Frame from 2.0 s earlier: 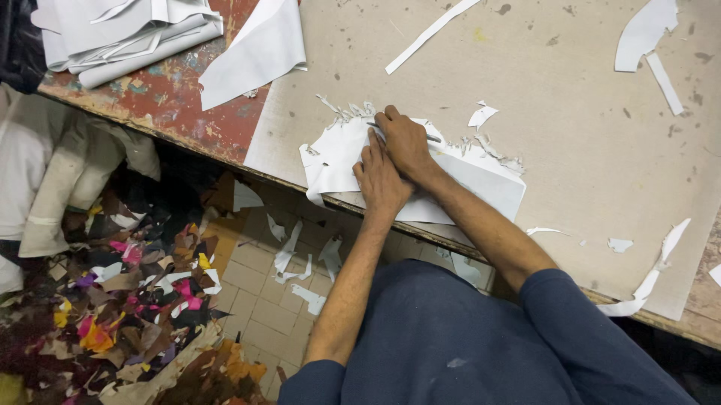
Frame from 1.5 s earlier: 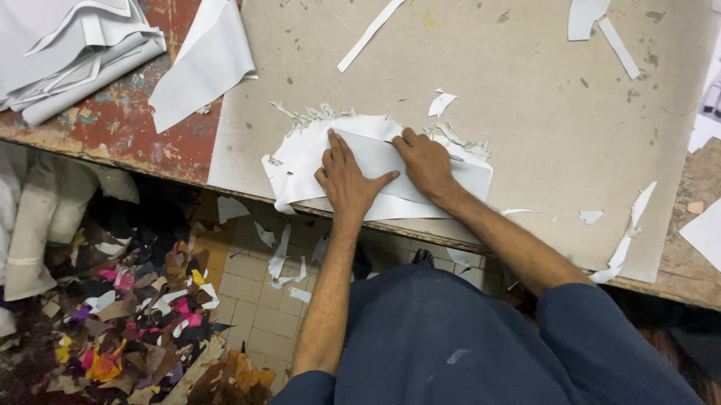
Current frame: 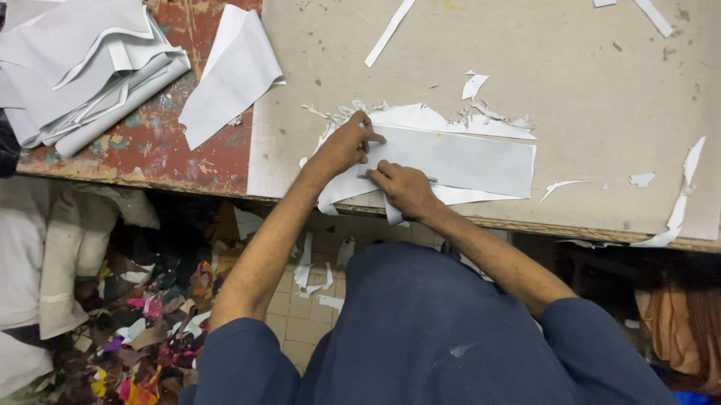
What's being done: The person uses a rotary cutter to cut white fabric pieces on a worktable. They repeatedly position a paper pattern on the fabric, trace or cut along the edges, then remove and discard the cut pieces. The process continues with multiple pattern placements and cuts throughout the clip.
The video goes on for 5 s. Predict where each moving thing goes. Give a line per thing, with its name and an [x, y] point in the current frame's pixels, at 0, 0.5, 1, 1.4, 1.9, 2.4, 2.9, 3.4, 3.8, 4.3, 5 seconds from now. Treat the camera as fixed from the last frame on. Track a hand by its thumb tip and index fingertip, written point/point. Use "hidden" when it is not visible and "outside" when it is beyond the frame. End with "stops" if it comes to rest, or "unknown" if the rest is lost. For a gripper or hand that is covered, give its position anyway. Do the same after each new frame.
teal-handled cutting knife: [399, 178] [515, 190] [531, 182] [507, 198] [400, 178] [405, 174] [498, 192] [622, 217] [512, 194] [378, 166] [373, 203]
long grey rectangular pattern piece: [448, 161] [449, 166] [445, 161] [448, 163] [451, 163] [450, 161] [440, 163] [435, 167] [438, 165] [469, 168] [465, 172]
left hand: [362, 159]/[383, 142] [364, 158]/[382, 143] [366, 156]/[385, 141] [356, 153]/[384, 141] [365, 154]/[381, 143] [373, 154]/[379, 139] [361, 156]/[385, 146] [366, 157]/[388, 147] [366, 145]/[367, 147] [389, 133]/[392, 139] [398, 134]/[397, 139]
right hand: [382, 182]/[370, 172] [501, 190]/[511, 173] [521, 183]/[528, 166] [489, 201]/[476, 178] [381, 183]/[371, 174] [383, 187]/[373, 177] [479, 198]/[464, 186] [602, 222]/[582, 204] [463, 246]/[458, 227] [375, 175]/[384, 157] [367, 207]/[374, 193]

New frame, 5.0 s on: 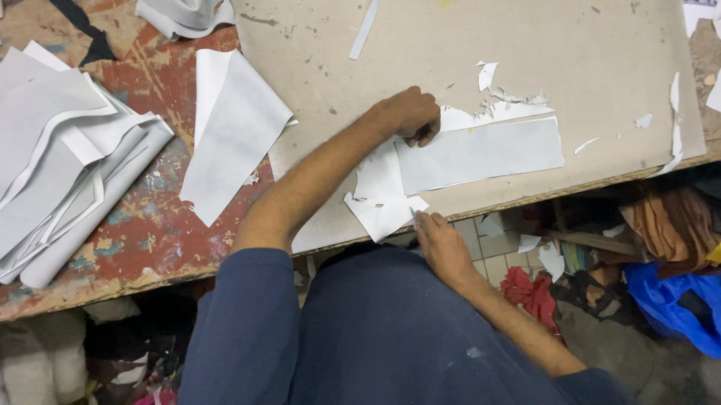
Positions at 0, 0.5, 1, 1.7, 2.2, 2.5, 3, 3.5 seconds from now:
teal-handled cutting knife: [416, 216] [550, 129] [551, 122] [382, 129] [214, 135] [382, 122] outside [672, 55]
long grey rectangular pattern piece: [480, 153] [469, 148] [479, 138] [338, 116] outside stops
ragged-edged white fabric piece: [379, 180] [379, 180] [379, 180] [379, 180] [379, 180] [358, 170] [497, 38] hidden
long tapered white fabric piece: [233, 133] [233, 133] [233, 133] [233, 133] [233, 133] [208, 121] [226, 101] [453, 132]
left hand: [413, 136]/[415, 142] [406, 145]/[410, 138] [411, 128]/[415, 115] [175, 207]/[159, 193] [106, 214]/[81, 197] [187, 199]/[178, 201] [232, 105]/[236, 97] [620, 92]/[613, 83]
right hand: [412, 222]/[412, 206] [532, 140]/[554, 132] [531, 137]/[548, 128] [406, 47]/[413, 14] [220, 147]/[209, 132] [371, 142]/[374, 110] [545, 15]/[550, 7] [650, 62]/[639, 64]

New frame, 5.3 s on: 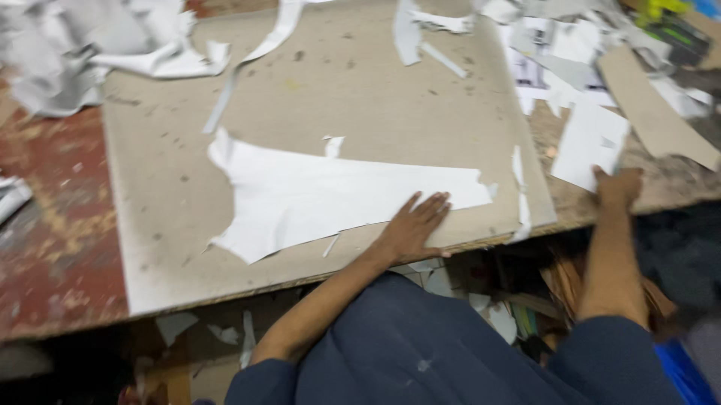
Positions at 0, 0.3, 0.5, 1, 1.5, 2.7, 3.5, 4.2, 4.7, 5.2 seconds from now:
teal-handled cutting knife: hidden hidden hidden [355, 223] [315, 206] [353, 232] [365, 206] [281, 214] [371, 231] [356, 194]
long tapered white fabric piece: [332, 194] [367, 195] [356, 193] [338, 186] stops
short grey rectangular pattern piece: [590, 144] [621, 155] [564, 99] [337, 187] [303, 185] [300, 183] [297, 185] [308, 188] [298, 187] [298, 187]
left hand: [449, 256]/[448, 205] [341, 181]/[324, 146] [255, 167]/[241, 142] [239, 171]/[240, 143] [238, 169]/[239, 147] [260, 185]/[271, 160] [259, 191]/[281, 174] [259, 188]/[280, 177] [250, 195]/[277, 176] [244, 192]/[275, 175]
right hand: [596, 159]/[644, 164] [597, 137]/[617, 132] [564, 126]/[564, 116] [357, 228]/[355, 201] [308, 214]/[313, 183] [348, 234]/[345, 214] [359, 218]/[362, 203] [270, 215]/[256, 206] [368, 234]/[347, 223] [349, 216]/[340, 218]

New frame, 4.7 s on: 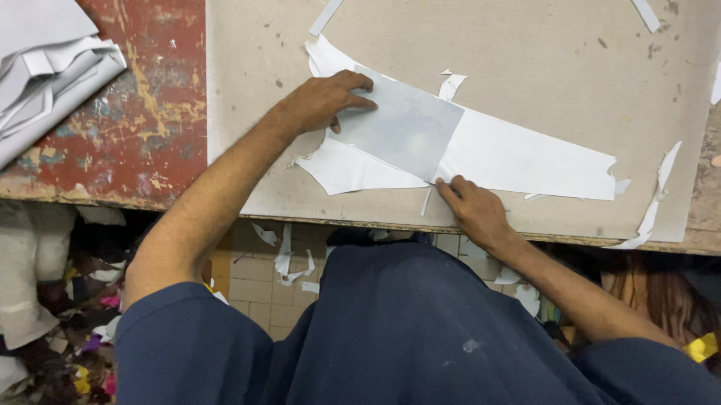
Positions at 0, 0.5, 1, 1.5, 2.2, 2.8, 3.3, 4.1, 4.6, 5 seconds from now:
teal-handled cutting knife: [464, 196] [462, 150] [495, 43] [387, 53] [353, 67] [335, 52] [483, 147] [443, 149] [428, 166] [407, 202]
short grey rectangular pattern piece: [397, 125] [396, 125] [394, 117] [405, 119] [407, 117] [393, 125] [404, 119] outside [8, 21] hidden
short white fabric offcut: hidden hidden hidden [333, 56] [333, 56] [288, 111] [220, 164] [220, 164] [220, 164] [275, 233]
pointed white fabric offcut with tail: [355, 169] [355, 169] [355, 169] [355, 169] [355, 169] [355, 169] [355, 169] [355, 169] [355, 169] [345, 191]
left hand: [340, 121]/[376, 107] [333, 117]/[373, 105] [334, 118]/[373, 105] [369, 123]/[373, 108] [385, 141]/[371, 113] [376, 127]/[367, 106] [361, 106]/[345, 95] outside [150, 83]/[133, 86] [283, 195]/[287, 198]
right hand: [459, 199]/[439, 180] [446, 173]/[434, 173] [483, 77]/[469, 77] [390, 55]/[379, 50] [353, 102]/[338, 101] [324, 47]/[324, 38] [472, 155]/[478, 131] [449, 160]/[447, 146] [425, 171]/[425, 157] [418, 211]/[411, 196]

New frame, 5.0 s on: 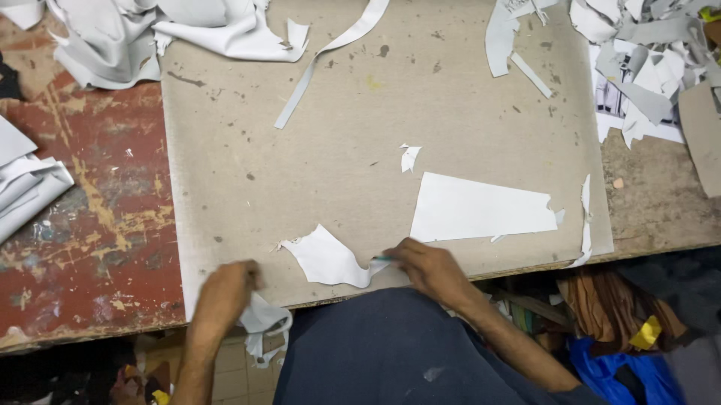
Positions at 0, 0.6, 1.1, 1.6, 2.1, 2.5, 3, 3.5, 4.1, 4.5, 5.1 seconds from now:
teal-handled cutting knife: [389, 259] [471, 203] [585, 217] [572, 171] [607, 105] [580, 174] outside outside [471, 140] [477, 160] [485, 188]
long tapered white fabric piece: [482, 208] [520, 202] [510, 196] [515, 191] [510, 194] [543, 151] [674, 112] [651, 121] stops
curved grey fabric scrap: [500, 37] [500, 37] [500, 37] [500, 37] [500, 37] [500, 37] [500, 37] [500, 37] [443, 113] [458, 260] [458, 260]
pointed white fabric offcut with tail: [327, 259] [337, 235] [337, 235] [337, 235] [337, 235] [337, 235] [337, 235] [314, 232] [384, 213] [438, 207] [426, 185]
narrow white fabric offcut with square end: hidden hidden hidden hidden [508, 219] [508, 219] [500, 212] [337, 226] [410, 200] [452, 198] [438, 200]
jagged grey-white fabric scrap: hidden hidden hidden hidden hidden hidden hidden hidden hidden outside [474, 88]
left hand: [265, 275]/[269, 276] [437, 206]/[449, 173] [434, 203]/[450, 169] [468, 195]/[450, 171] [463, 193]/[460, 184] [540, 164]/[531, 143] [542, 217]/[543, 210] [321, 245]/[306, 239] [388, 226]/[366, 202] [434, 210]/[432, 190] [408, 190]/[408, 167]
right hand: [400, 265]/[391, 253] [452, 204]/[442, 196] [575, 219]/[555, 211] [564, 207]/[558, 202] [573, 129]/[564, 122] [583, 162]/[566, 160] outside outside [479, 145]/[470, 140] [562, 27]/outside [498, 187]/[485, 179]

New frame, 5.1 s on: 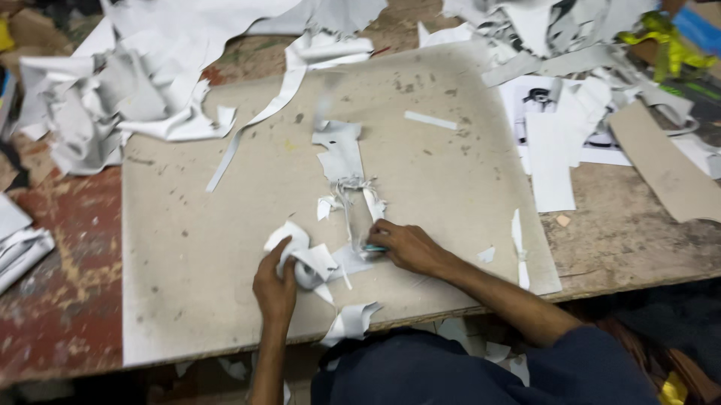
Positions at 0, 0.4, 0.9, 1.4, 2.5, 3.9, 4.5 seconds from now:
teal-handled cutting knife: [375, 247] [435, 301] [517, 284] [481, 274] [485, 272] hidden hidden
thin twisted white fabric strip: [520, 250] [520, 250] [508, 268] hidden hidden hidden hidden
small grey fabric scrap: [487, 255] [487, 255] [487, 255] [466, 266] hidden hidden hidden
pointed white fabric offcut with tail: [299, 253] [329, 259] hidden hidden hidden hidden hidden
narrow white fabric offcut with square end: [327, 264] [358, 283] hidden hidden hidden hidden hidden
jagged grey-white fabric scrap: [344, 163] [351, 210] [336, 399] hidden hidden hidden hidden
left hand: [290, 259]/[286, 239] [340, 288]/[329, 244] outside outside outside outside outside
right hand: [387, 245]/[373, 240] [421, 316]/[413, 307] [501, 285]/[517, 277] [465, 279]/[470, 269] [483, 278]/[482, 273] unknown

